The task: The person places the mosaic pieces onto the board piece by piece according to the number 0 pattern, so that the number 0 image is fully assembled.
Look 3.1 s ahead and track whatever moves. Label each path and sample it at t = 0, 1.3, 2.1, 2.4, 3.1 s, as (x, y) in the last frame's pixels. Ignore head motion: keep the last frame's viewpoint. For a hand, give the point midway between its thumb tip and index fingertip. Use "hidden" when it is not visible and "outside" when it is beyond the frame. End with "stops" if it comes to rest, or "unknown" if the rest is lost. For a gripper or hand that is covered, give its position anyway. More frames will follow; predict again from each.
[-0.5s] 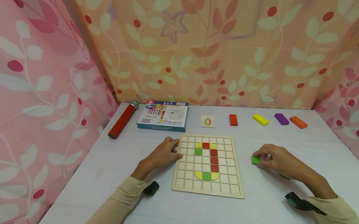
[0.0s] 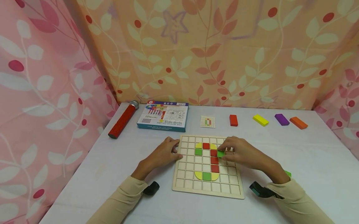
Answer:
green square mosaic tile: (221, 154) (198, 160) stops
green square mosaic tile: (288, 175) (288, 175) (286, 174) (287, 174) (223, 162)
right hand: (219, 155) (210, 161) (282, 174) (284, 175) (220, 164)

